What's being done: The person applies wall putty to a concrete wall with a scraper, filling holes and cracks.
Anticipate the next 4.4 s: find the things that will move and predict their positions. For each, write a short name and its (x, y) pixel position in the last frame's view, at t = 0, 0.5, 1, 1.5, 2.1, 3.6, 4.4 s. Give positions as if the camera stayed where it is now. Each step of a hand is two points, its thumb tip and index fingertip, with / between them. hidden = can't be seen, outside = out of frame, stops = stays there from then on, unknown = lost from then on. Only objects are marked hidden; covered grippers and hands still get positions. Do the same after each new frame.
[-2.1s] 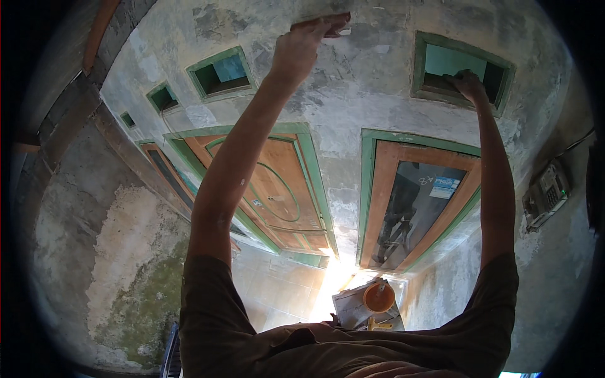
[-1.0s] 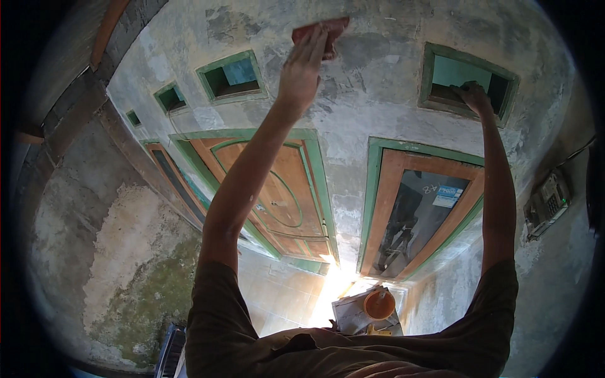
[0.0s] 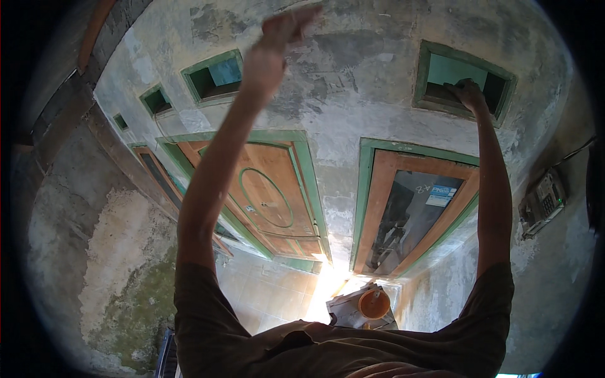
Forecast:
red plastic putty scraper: (293, 23) (323, 78) (315, 23) (382, 134) (371, 96) (373, 131) (361, 50)
left hand: (284, 54)/(295, 24) (304, 80)/(329, 64) (313, 45)/(324, 24) (382, 146)/(393, 132) (369, 122)/(379, 102) (361, 146)/(379, 136) (358, 77)/(367, 62)

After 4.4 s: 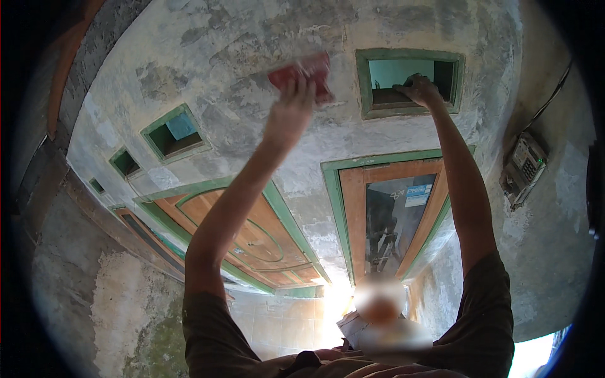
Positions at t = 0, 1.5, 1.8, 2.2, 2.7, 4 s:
red plastic putty scraper: (302, 77) (335, 113) (322, 68) (295, 15) (325, 68) (351, 113)
left hand: (304, 105)/(309, 88) (329, 120)/(331, 111) (324, 79)/(336, 69) (273, 24)/(282, 13) (309, 80)/(311, 80) (328, 111)/(331, 107)

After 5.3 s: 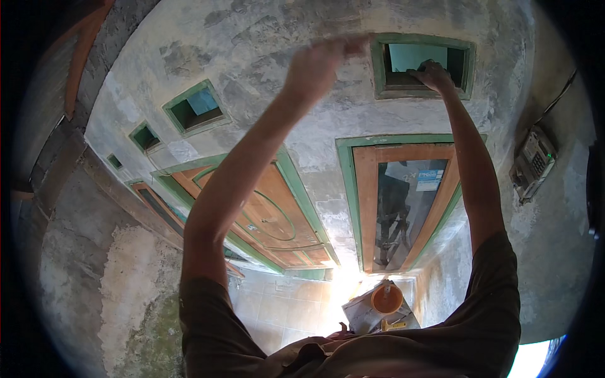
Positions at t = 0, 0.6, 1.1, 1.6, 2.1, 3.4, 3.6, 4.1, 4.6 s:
red plastic putty scraper: (348, 46) (239, 1) (311, 138) (235, 56) (237, 52) (277, 155) (275, 214) (325, 262) (364, 264)
left hand: (334, 65)/(337, 60) (229, 26)/(243, 2) (282, 138)/(291, 128) (226, 68)/(222, 58) (226, 52)/(223, 41) (265, 165)/(266, 161) (276, 218)/(274, 215) (332, 263)/(329, 259) (354, 269)/(356, 266)
right hand: (409, 72)/(422, 71) (410, 73)/(423, 72) (411, 72)/(423, 72) (410, 73)/(424, 72) (412, 75)/(426, 73) (423, 67)/(431, 67) (420, 67)/(429, 67) stops

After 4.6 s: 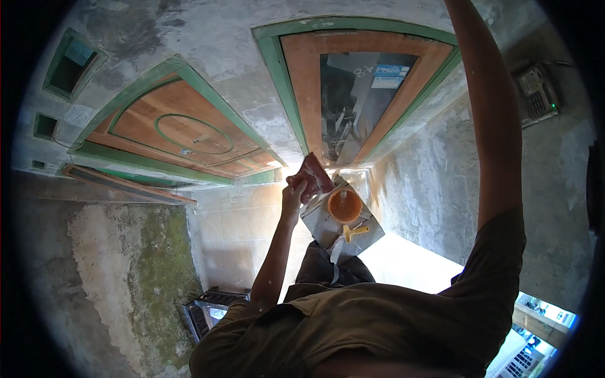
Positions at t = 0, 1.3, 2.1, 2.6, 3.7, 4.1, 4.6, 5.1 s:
red plastic putty scraper: (313, 176) (342, 219) (343, 214) (343, 214) (343, 214) (343, 214) (343, 214) hidden
left hand: (303, 184)/(304, 179) (320, 219)/(321, 220) (310, 209)/(305, 212) (307, 208)/(305, 214) (311, 202)/(308, 208) (311, 204)/(308, 211) (315, 203)/(308, 205) (317, 197)/(311, 193)
right hand: outside (348, 217)/(347, 219) (378, 222)/(381, 222) (375, 226)/(375, 229) (379, 219)/(377, 223) (377, 222)/(376, 225) (379, 217)/(380, 220) (378, 206)/(387, 206)

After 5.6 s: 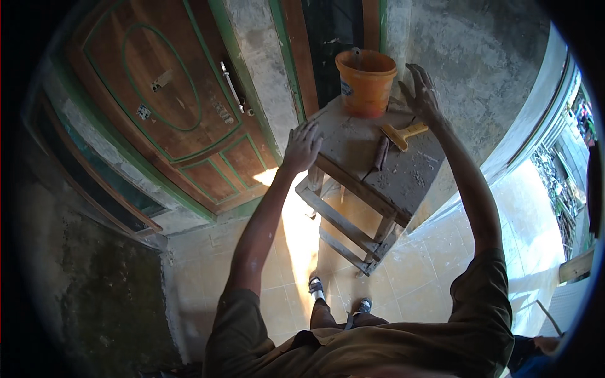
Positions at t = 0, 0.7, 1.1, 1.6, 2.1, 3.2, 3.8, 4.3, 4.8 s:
red plastic putty scraper: hidden hidden hidden hidden hidden (361, 122) (358, 133) (353, 130) (351, 134)
orange plastic bucket: (366, 82) (371, 80) (365, 76) (369, 75) (345, 87) (347, 98) stops
left hand: (323, 141)/(318, 125) (329, 145)/(321, 127) (328, 141)/(319, 127) (332, 134)/(324, 118) (346, 134)/(314, 102) (346, 130)/(319, 91) stops
right hand: (408, 84)/(416, 69) (382, 88)/(395, 55) (377, 86)/(372, 67) (376, 84)/(374, 74) (355, 105)/(354, 93) (359, 85)/(360, 83) (372, 109)/(364, 106) (361, 109)/(360, 109) (359, 114)/(360, 115)

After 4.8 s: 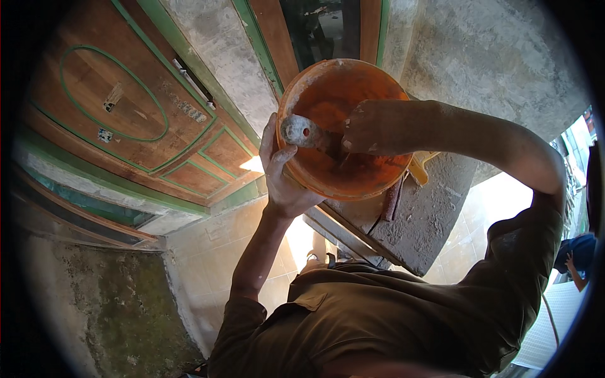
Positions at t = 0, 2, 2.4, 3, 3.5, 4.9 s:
red plastic putty scraper: (346, 158) (337, 151) (256, 232) (186, 265) (137, 237) (41, 166)
orange plastic bucket: (344, 130) (325, 127) stops
left hand: (344, 174)/(295, 147) (240, 244)/(200, 210) (206, 304)/(189, 290) (172, 305)/(165, 298) (131, 272)/(131, 268) (67, 176)/(56, 174)
right hand: (359, 148)/(360, 146) (386, 156)/(360, 141) (283, 252)/(273, 234) (194, 270)/(190, 263) (146, 246)/(141, 235) (40, 167)/(38, 159)

